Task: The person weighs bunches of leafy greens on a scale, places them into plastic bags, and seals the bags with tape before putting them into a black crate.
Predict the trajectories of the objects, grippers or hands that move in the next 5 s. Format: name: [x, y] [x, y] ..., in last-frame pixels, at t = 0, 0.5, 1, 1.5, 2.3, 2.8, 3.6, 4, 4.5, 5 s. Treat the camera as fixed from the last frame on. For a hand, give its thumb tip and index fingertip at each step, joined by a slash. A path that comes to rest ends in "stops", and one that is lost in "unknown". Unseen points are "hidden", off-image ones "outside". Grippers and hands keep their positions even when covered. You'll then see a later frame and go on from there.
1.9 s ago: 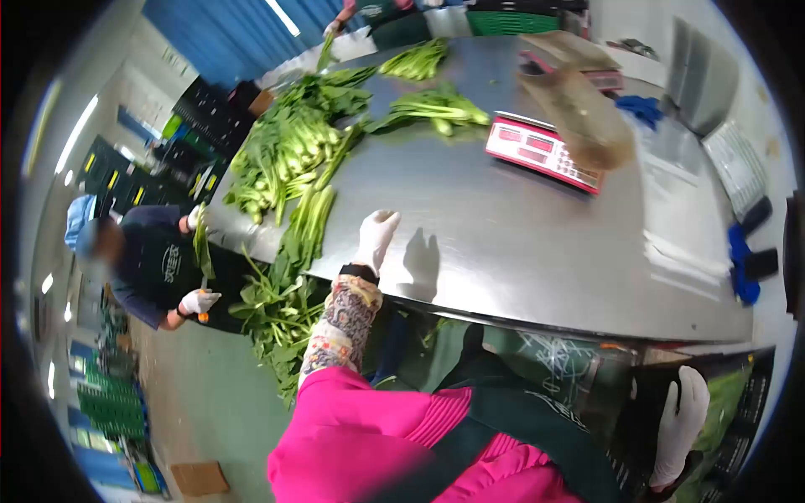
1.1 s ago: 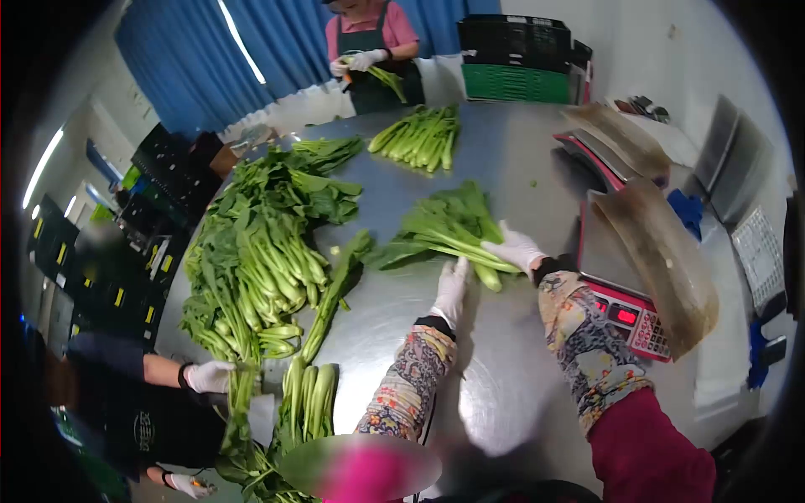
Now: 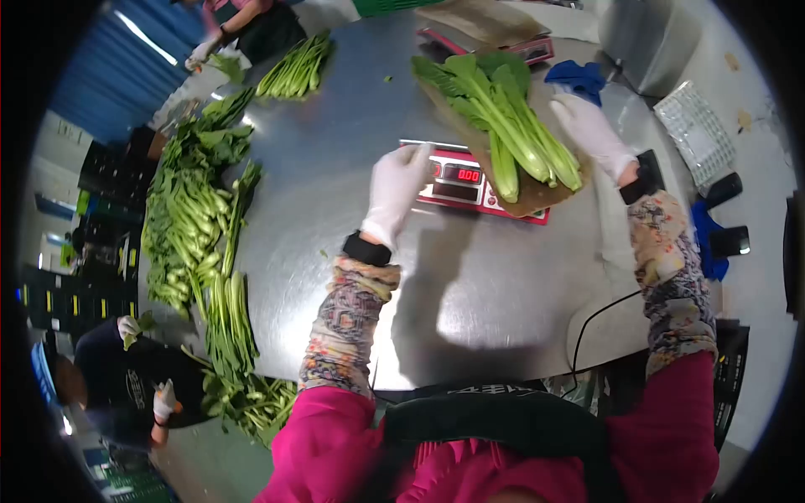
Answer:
bunch of leafy greens: [503, 119] [502, 114] [380, 300] [358, 321] [376, 339] [615, 357] [648, 340] [647, 330] [621, 300] [515, 296]
brown wrapping sheet: [516, 145] [514, 140] [366, 319] [354, 328] [382, 340] [604, 364] [632, 348] [631, 341] [620, 306] [526, 316]
clear plastic bag: hidden hidden hidden hidden hidden hidden [643, 201] [656, 200] [614, 289] [482, 224]
left hand: [431, 147]/[429, 156] [429, 174]/[437, 180] [326, 322]/[327, 302] [219, 301]/[221, 304] [344, 335]/[348, 322] [552, 282]/[559, 255] [634, 226]/[630, 221] [649, 254]/[647, 248] [621, 363]/[626, 360] [400, 329]/[344, 250]
right hand: [553, 105]/[553, 101] [548, 102]/[546, 116] [399, 347]/[400, 334] [395, 358]/[397, 362] [375, 340]/[363, 333] [598, 384]/[608, 384] [629, 380]/[645, 375] [636, 369]/[644, 364] [608, 367]/[615, 361] [509, 370]/[528, 349]

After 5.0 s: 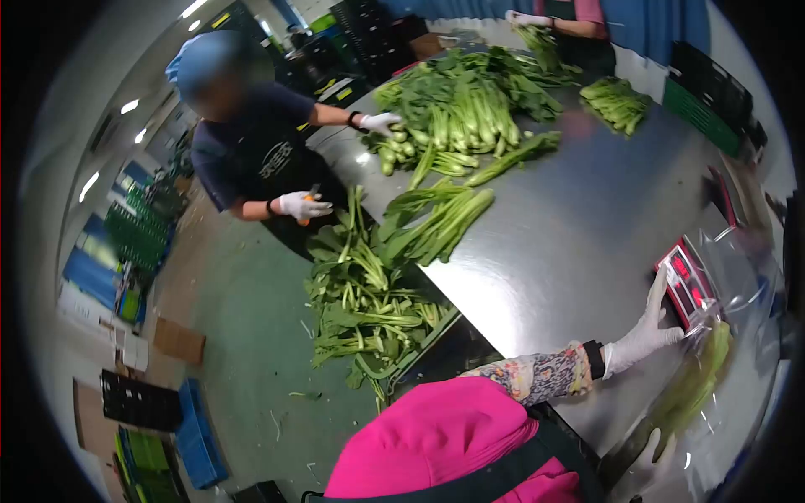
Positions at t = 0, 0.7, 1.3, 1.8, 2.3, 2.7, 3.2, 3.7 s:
bunch of leafy greens: [689, 387] [610, 284] [665, 237] [669, 250] [608, 313] [609, 327] [610, 327] [596, 332]
brown wrapping sheet: [674, 409] [643, 295] hidden hidden [741, 331] stops
clear plastic bag: [717, 327] [619, 297] [668, 252] [674, 249] [601, 337] [606, 351] [604, 349] [584, 361]
left hand: [680, 342]/[662, 268] [609, 310]/[638, 324] [592, 324]/[608, 310] [657, 231]/[663, 212] [554, 356]/[579, 349] [568, 417]/[557, 433] [554, 421]/[551, 434] [499, 381]/[503, 367]
right hand: [648, 435]/[670, 428] [620, 331]/[623, 296] [682, 261]/[683, 246] unknown

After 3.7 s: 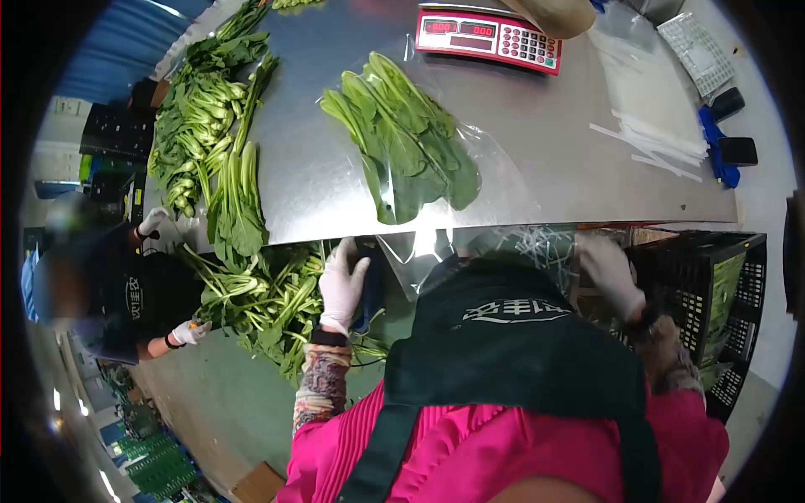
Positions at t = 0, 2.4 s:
left hand: [368, 258]/[361, 245] [734, 304]/[744, 276]

